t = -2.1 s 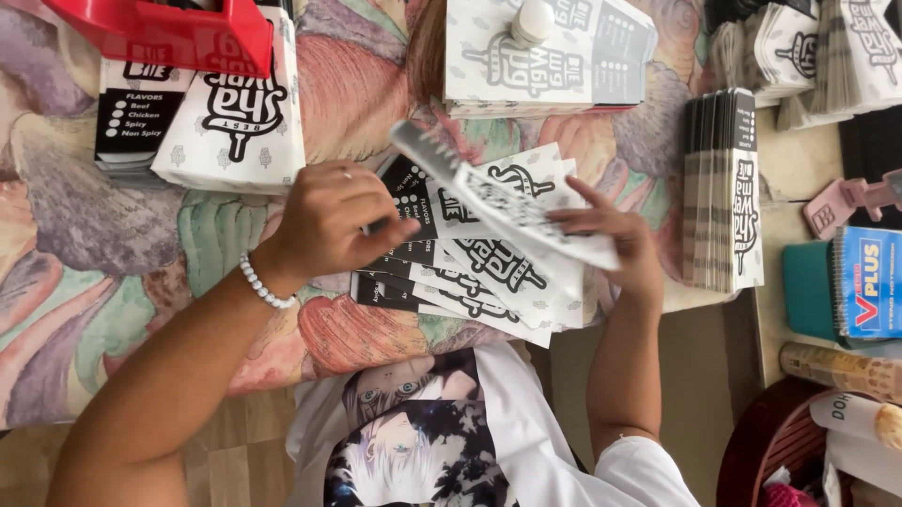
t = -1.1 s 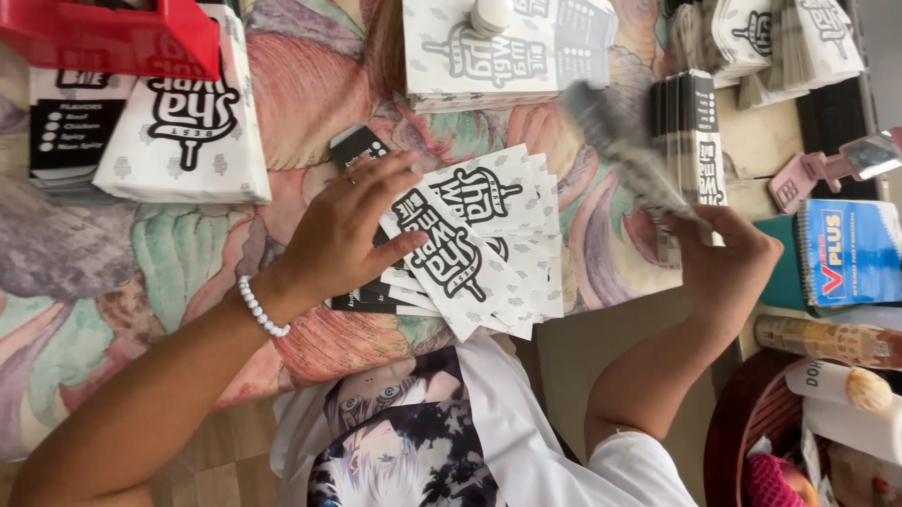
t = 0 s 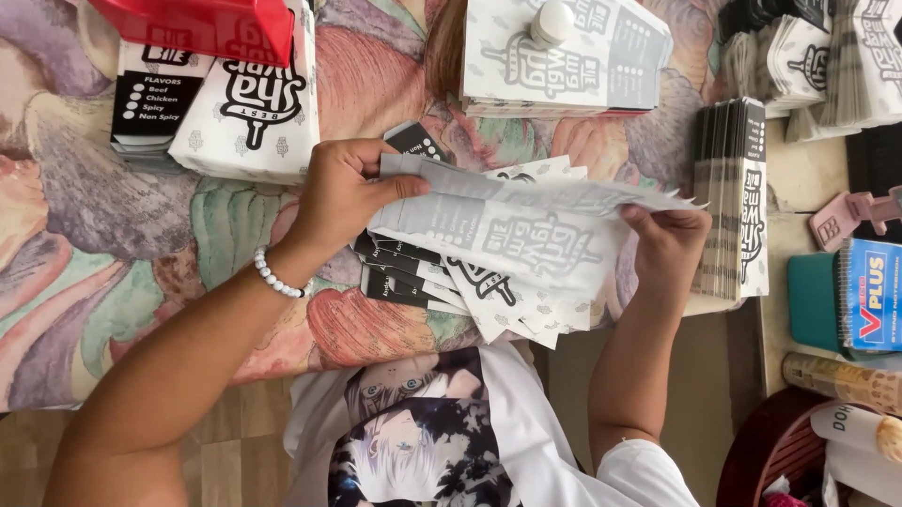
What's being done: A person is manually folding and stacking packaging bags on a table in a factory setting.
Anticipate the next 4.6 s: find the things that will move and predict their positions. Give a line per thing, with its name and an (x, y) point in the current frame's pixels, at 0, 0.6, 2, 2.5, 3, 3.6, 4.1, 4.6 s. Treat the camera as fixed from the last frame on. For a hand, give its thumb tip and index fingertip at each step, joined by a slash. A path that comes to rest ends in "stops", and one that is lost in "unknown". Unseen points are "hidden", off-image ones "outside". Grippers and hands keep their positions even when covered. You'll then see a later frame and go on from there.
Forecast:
folded printed paper bag: (514, 225) (564, 240) (506, 210) (501, 261) (488, 297) stops
printed paper bag sheet: (561, 49) (561, 49) (561, 49) (561, 49) (561, 49) (567, 19) (572, 25) (572, 29)
loose pile of folded paper bags: (474, 268) (474, 268) (491, 260) (495, 265) (490, 279) stops
left hand: (416, 184)/(407, 172) (435, 270)/(438, 136) (473, 285)/(493, 156) (443, 345)/(466, 211) (484, 251)/(515, 142) (474, 64)/(478, 61) (498, 76)/(492, 30) (494, 65)/(503, 20)
right hand: (612, 209)/(634, 200) (690, 233)/(698, 233) (528, 243)/(522, 140) (511, 235)/(512, 174) (533, 117)/(536, 75) (528, 83)/(528, 80) (522, 86)/(534, 81) (552, 58)/(545, 57)

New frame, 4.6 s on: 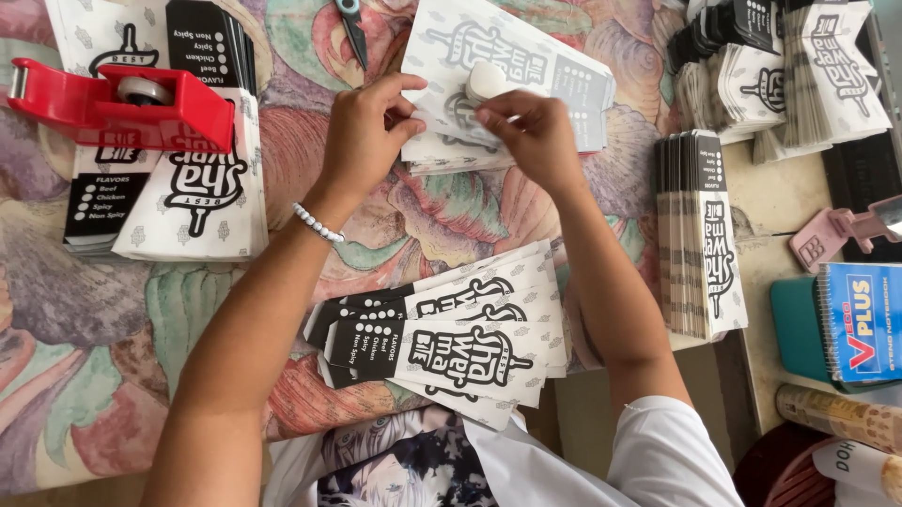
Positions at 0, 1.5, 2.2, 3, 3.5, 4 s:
printed paper bag sheet: (505, 82) (450, 155) (438, 185) (433, 173) (419, 175) (413, 174)
left hand: (424, 126)/(424, 86) (337, 214)/(351, 235) (358, 214)/(359, 210) (342, 191)/(351, 197) (340, 204)/(351, 172) (336, 203)/(354, 177)
right hand: (480, 115)/(474, 114) (514, 176)/(523, 162) (519, 180)/(528, 153) (506, 189)/(512, 177) (492, 156)/(500, 134) (474, 161)/(478, 150)

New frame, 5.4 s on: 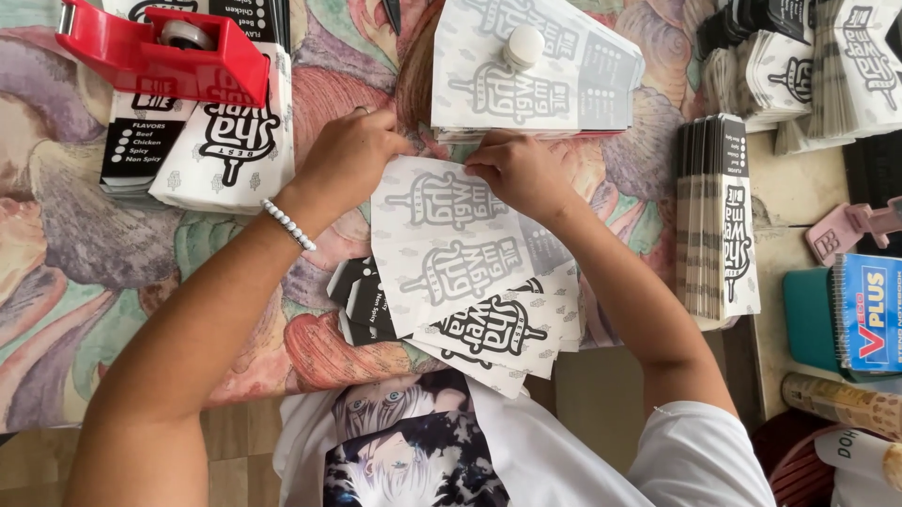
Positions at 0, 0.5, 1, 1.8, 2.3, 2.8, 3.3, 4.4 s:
left hand: (392, 158)/(401, 157) (389, 154)/(389, 166) (397, 161)/(398, 174) (390, 166)/(390, 176) (351, 165)/(350, 171) (402, 191)/(417, 164) (408, 193)/(430, 159) (421, 198)/(456, 173)
right hand: (470, 166)/(464, 164) (479, 172)/(470, 174) (477, 176)/(456, 173) (475, 178)/(438, 169) (475, 180)/(436, 168) (503, 177)/(491, 183) (551, 182)/(521, 174) (564, 197)/(562, 200)

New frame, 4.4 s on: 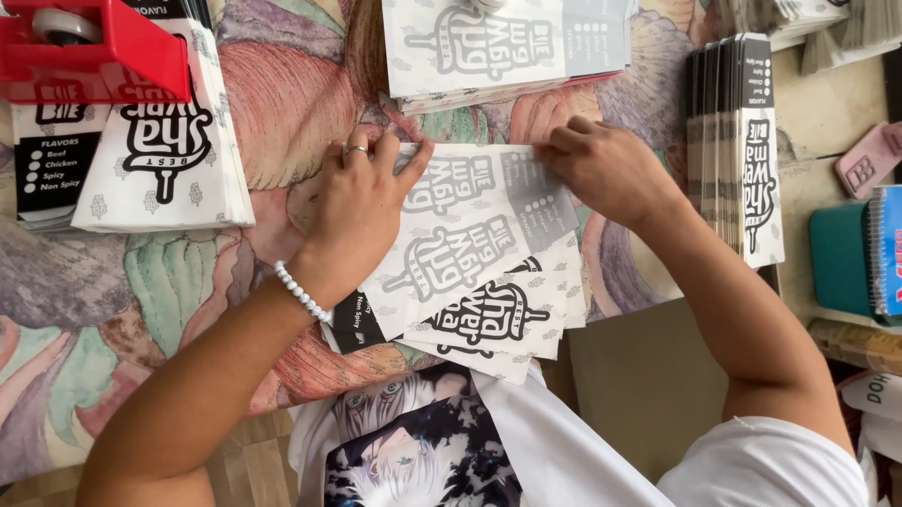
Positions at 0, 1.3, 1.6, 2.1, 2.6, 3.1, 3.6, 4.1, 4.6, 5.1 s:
printed paper bag sheet: (465, 225) (446, 233) (452, 228) (454, 230) (542, 138) (533, 97) (476, 177) (464, 167) (470, 178) (475, 180)
left hand: (390, 185)/(427, 150) (366, 172)/(379, 158) (375, 170)/(382, 160) (461, 189)/(452, 148) (478, 132)/(463, 136) (377, 254)/(409, 144) (367, 171)/(367, 150) (354, 155)/(360, 147) (376, 217)/(387, 214) (379, 220)/(386, 219)
right hand: (554, 162)/(553, 164) (446, 170)/(434, 166) (545, 166)/(532, 163) (556, 163)/(546, 131) (594, 174)/(651, 77) (628, 88)/(639, 82) (467, 118)/(472, 121) (456, 237)/(447, 233) (450, 241)/(441, 231) (427, 219)/(430, 219)

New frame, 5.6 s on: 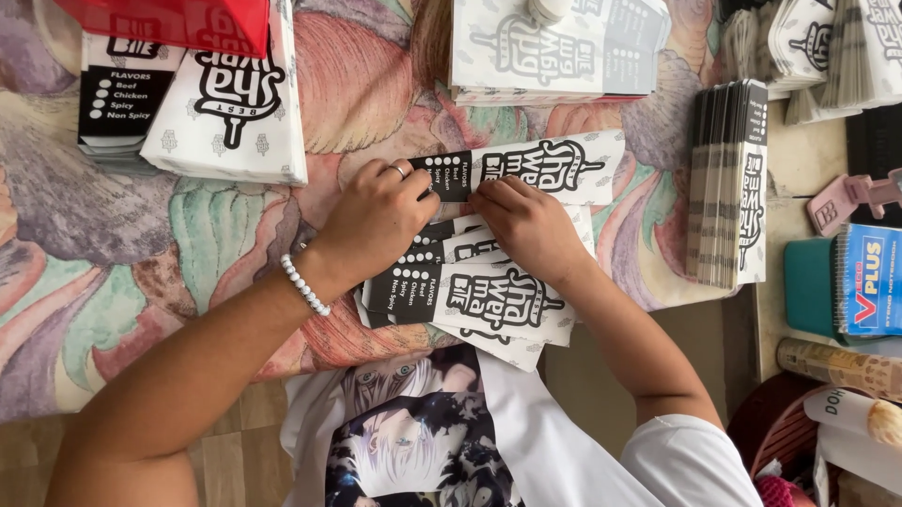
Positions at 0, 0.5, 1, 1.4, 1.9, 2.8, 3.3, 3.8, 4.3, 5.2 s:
left hand: (419, 197)/(422, 205) (423, 193)/(427, 201) (421, 193)/(426, 195) (421, 203)/(422, 200) (409, 195)/(416, 208) (427, 204)/(425, 205) (432, 199)/(462, 198) (457, 195)/(467, 195) (468, 190)/(474, 185) (444, 199)/(510, 190)
right hand: (478, 202)/(477, 203) (506, 204)/(502, 204) (530, 205)/(525, 203) (565, 204)/(560, 202) (565, 203)/(558, 195) (566, 136)/(536, 131) (572, 208)/(536, 194) (582, 205)/(572, 205) (527, 166)/(506, 142) (601, 213)/(576, 198)

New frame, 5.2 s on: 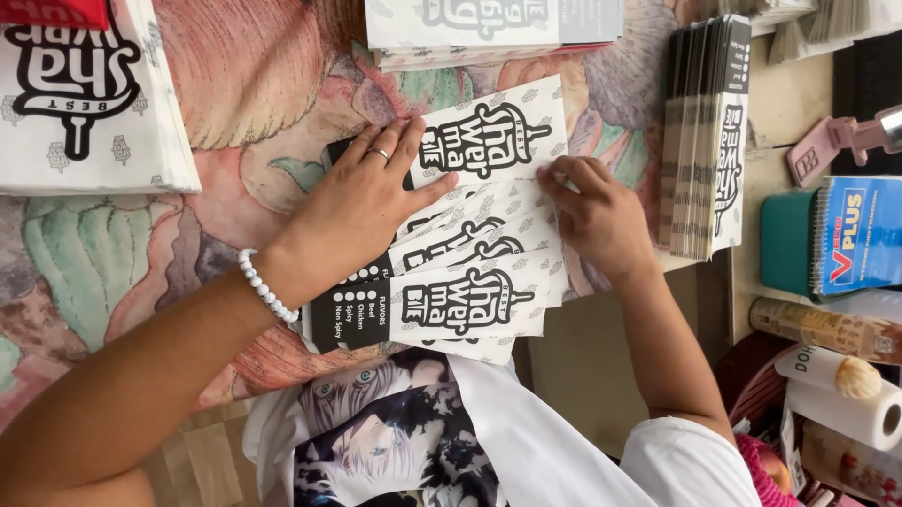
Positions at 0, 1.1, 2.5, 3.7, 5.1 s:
printed paper bag sheet: (451, 148) (484, 142) (560, 210) (445, 257) hidden
loose pile of folded paper bags: (431, 277) (431, 277) (431, 277) (437, 274) (485, 110)
left hand: (384, 191)/(460, 174) (408, 160)/(415, 153) (361, 218)/(357, 192) (408, 357)/(454, 227) (483, 273)/(397, 122)
right hand: (566, 190)/(537, 175) (539, 180)/(578, 97) (733, 197)/(739, 183) (511, 381)/(509, 259) (503, 234)/(510, 154)

